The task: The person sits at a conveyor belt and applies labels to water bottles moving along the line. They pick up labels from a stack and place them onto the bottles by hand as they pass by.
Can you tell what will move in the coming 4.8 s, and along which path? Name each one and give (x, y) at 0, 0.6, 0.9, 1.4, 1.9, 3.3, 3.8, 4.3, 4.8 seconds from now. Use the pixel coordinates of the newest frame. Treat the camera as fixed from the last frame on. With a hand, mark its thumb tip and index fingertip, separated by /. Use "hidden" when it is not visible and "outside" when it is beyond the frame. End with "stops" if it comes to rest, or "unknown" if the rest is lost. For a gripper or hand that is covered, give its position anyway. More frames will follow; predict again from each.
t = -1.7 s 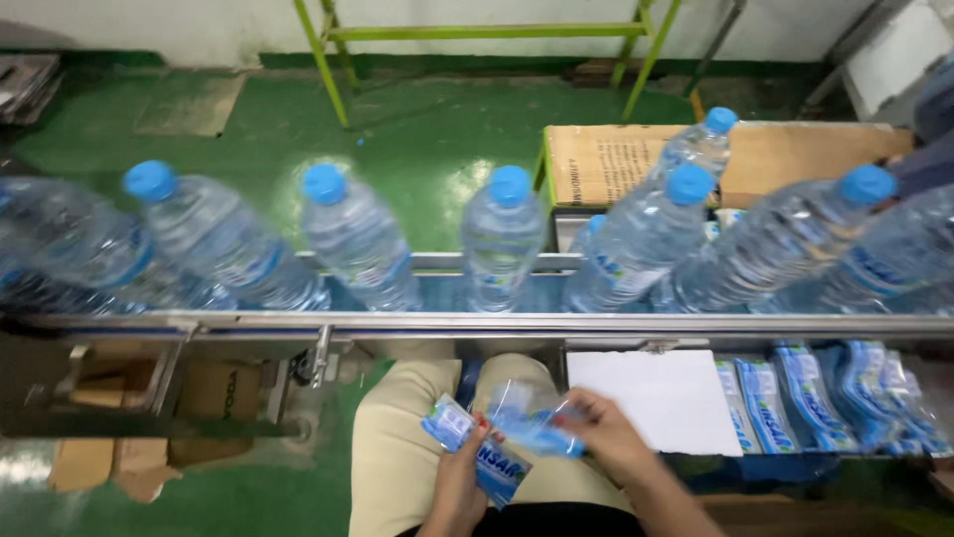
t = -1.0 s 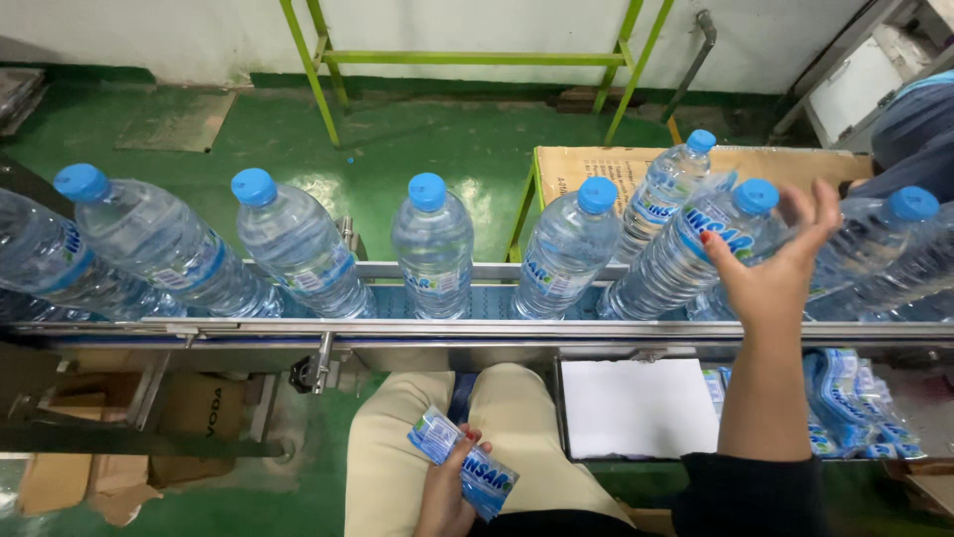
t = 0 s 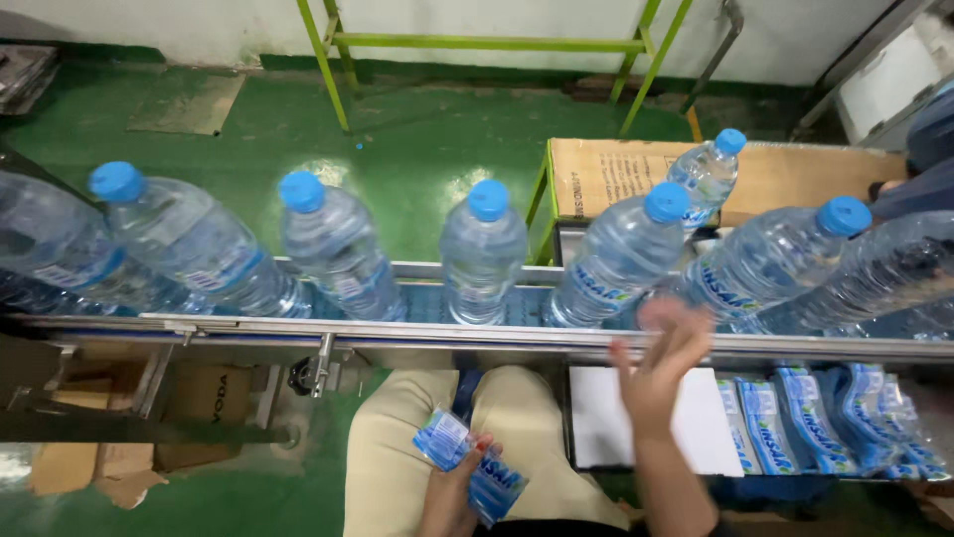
blue sleeve label: hidden (530, 432) outside (829, 289) (667, 324) (240, 306) stops
blue sleeve label: hidden hidden hidden hidden hidden hidden outside (875, 244) (696, 288)
left hand: (483, 446)/(476, 438) (478, 444)/(473, 435) (477, 447)/(472, 438) (467, 443)/(463, 431) (462, 445)/(461, 433) (479, 451)/(473, 443) (479, 447)/(473, 440) (485, 447)/(479, 439) (478, 444)/(476, 437)
right hand: (660, 339)/(663, 324) (548, 443)/(548, 432) (952, 308)/(952, 317) (745, 246)/(872, 188) (664, 276)/(793, 249) unknown

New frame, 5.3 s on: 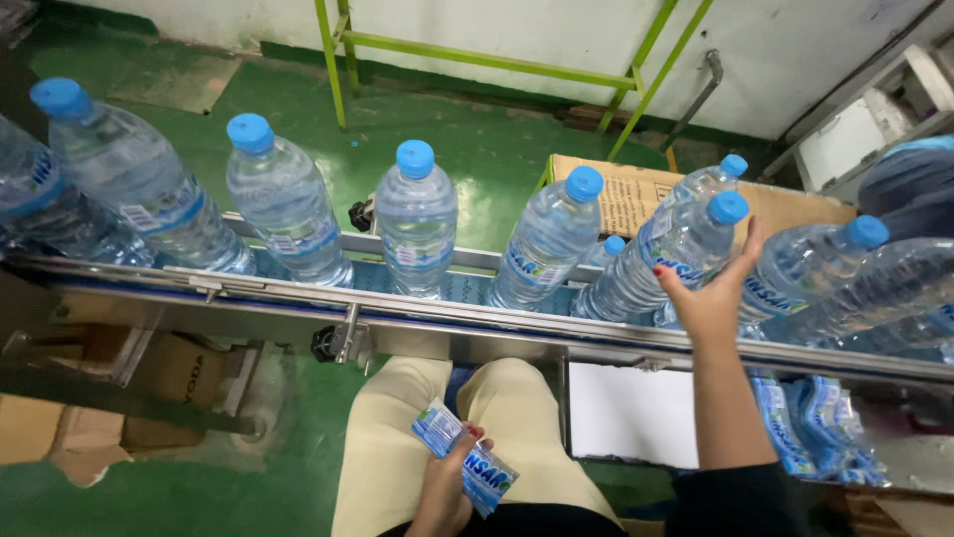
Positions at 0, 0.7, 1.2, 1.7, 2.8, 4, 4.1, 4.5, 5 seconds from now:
blue sleeve label: (674, 263) (216, 203) stops
blue sleeve label: hidden hidden hidden (902, 300) (695, 225) (524, 228) (517, 229) (487, 243) (456, 236)
right hand: (657, 265)/(758, 216) (609, 294)/(688, 232) (510, 454)/(515, 455) (897, 346)/(867, 341) (691, 252)/(730, 227) (580, 244)/(642, 188) (574, 241)/(644, 185) (510, 258)/(596, 194) (489, 319)/(537, 258)

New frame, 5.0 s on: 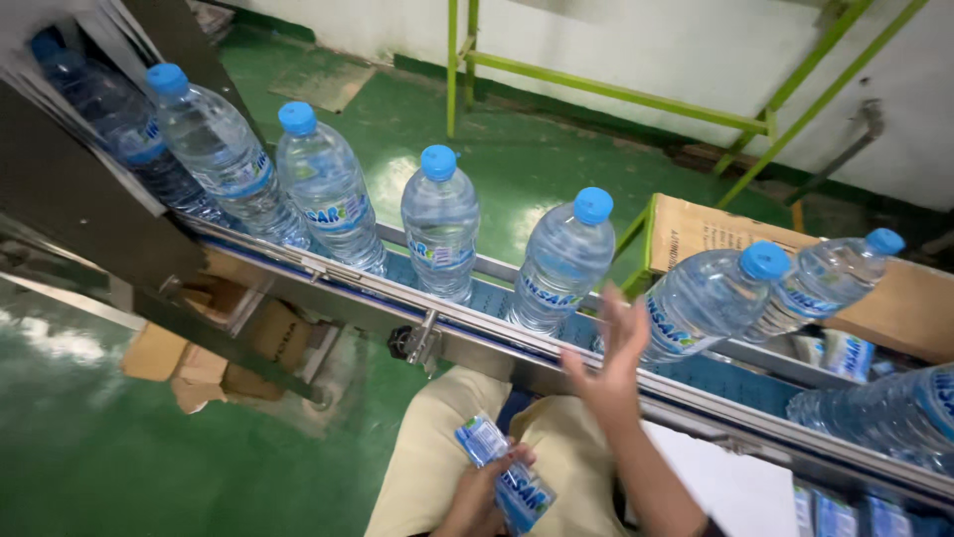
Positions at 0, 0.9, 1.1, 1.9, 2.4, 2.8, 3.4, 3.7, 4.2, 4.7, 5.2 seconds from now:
stack of blue labels: (504, 471) (509, 466) (519, 465) (508, 468) (485, 468) (491, 472) (485, 468) (493, 474) (499, 472) stops
blue sleeve label: hidden hidden hidden (558, 467) outside (932, 350) (800, 339) (758, 306) stops
left hand: (518, 454)/(513, 441) (524, 448)/(525, 443) (531, 450)/(533, 445) (523, 450)/(522, 446) (501, 443)/(498, 439) (505, 445)/(504, 446) (499, 447)/(496, 444) (507, 457)/(508, 447) (514, 457)/(516, 455) (509, 455)/(506, 446) (517, 454)/(510, 449)
right hand: (559, 354)/(622, 303) (544, 471)/(541, 469) (552, 471)/(551, 468) (564, 465)/(565, 456) outside (855, 326)/outside (723, 336)/(870, 330) (705, 358)/(843, 332) (516, 507)/(529, 479) (536, 484)/(535, 478) (541, 477)/(538, 475)

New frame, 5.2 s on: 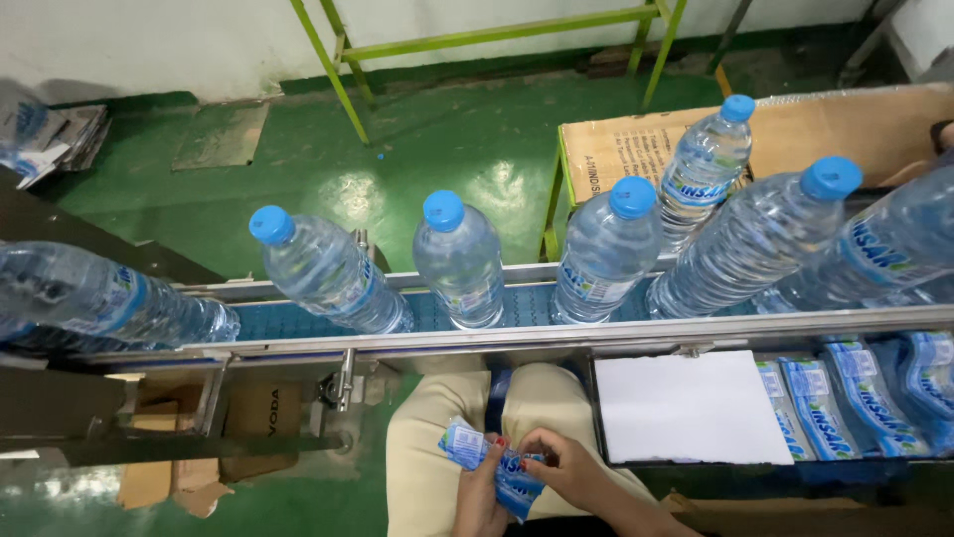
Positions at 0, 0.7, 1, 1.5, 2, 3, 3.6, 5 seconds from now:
blue sleeve label: hidden (720, 377) (499, 332) (442, 354) (229, 325) stops
blue sleeve label: hidden hidden hidden hidden hidden outside (641, 289) (484, 319)
right hand: (521, 458)/(520, 456) (859, 239)/(865, 255) (661, 217)/(723, 179) (578, 254)/(678, 192) (596, 313)/(649, 265) (862, 259)/(876, 265) (651, 257)/(792, 201) (538, 379)/(576, 330)

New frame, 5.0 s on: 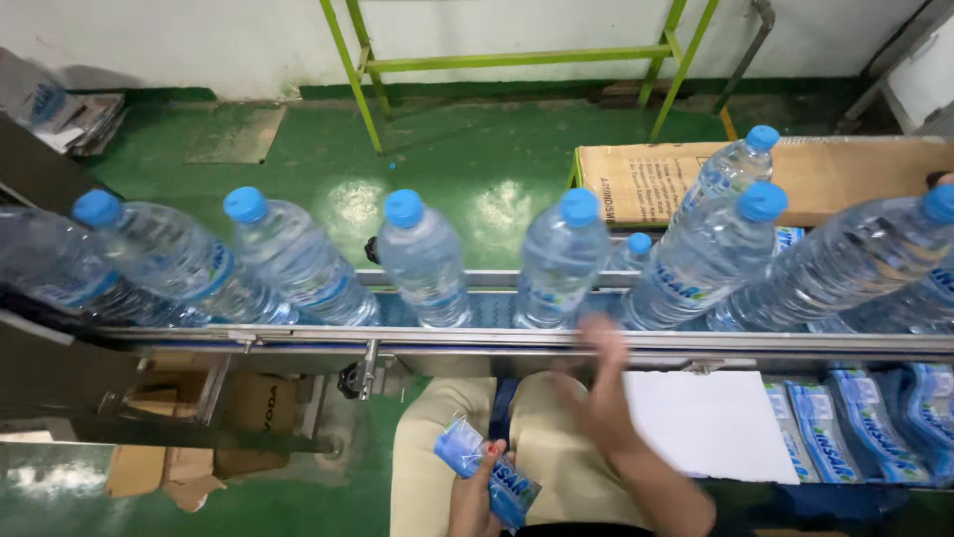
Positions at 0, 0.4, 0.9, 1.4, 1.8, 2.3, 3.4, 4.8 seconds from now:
stack of blue labels: (487, 470) (507, 468) (496, 474) (498, 474) (503, 470) (496, 465) (487, 470) (496, 476)
blue sleeve label: hidden hidden outside (786, 251) (686, 153) (590, 176) (431, 311) (240, 292)
right hand: (554, 380)/(593, 335) (541, 452)/(543, 456) (909, 295)/(897, 303) (751, 213)/(788, 199) (711, 140)/(749, 145) (689, 131)/(694, 157) (504, 276)/(580, 204) (649, 237)/(680, 226)

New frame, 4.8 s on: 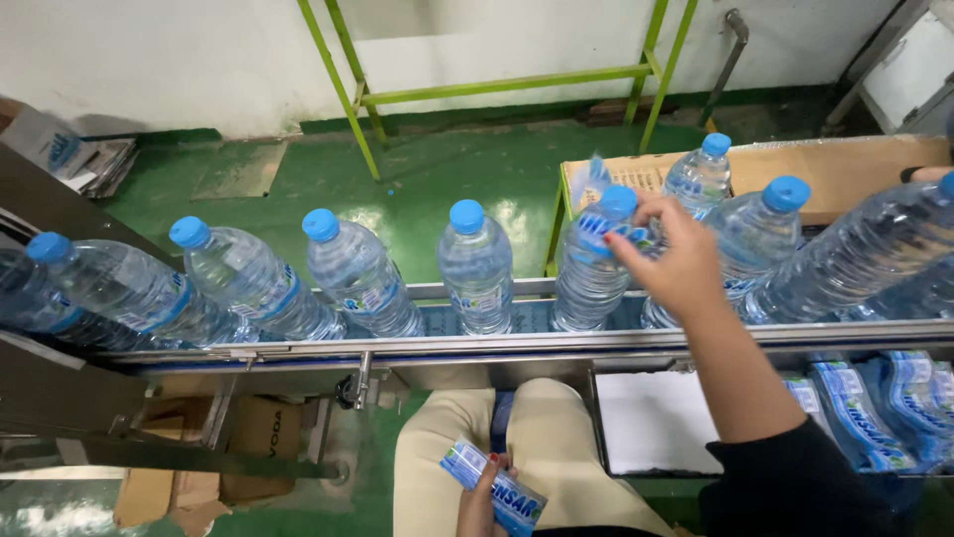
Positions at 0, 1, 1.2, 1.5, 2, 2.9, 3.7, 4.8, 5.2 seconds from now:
blue sleeve label: (608, 221) (426, 290) stops
blue sleeve label: hidden hidden hidden (487, 445) (765, 187) (558, 271) (491, 290) (401, 294) (401, 294)
right hand: (613, 240)/(640, 228) (525, 314)/(597, 244) (511, 429)/(527, 385) (529, 470)/(532, 470) (762, 226)/(778, 225) (582, 279)/(675, 219) (515, 298)/(585, 228) (507, 489)/(512, 475) (528, 466)/(529, 466)

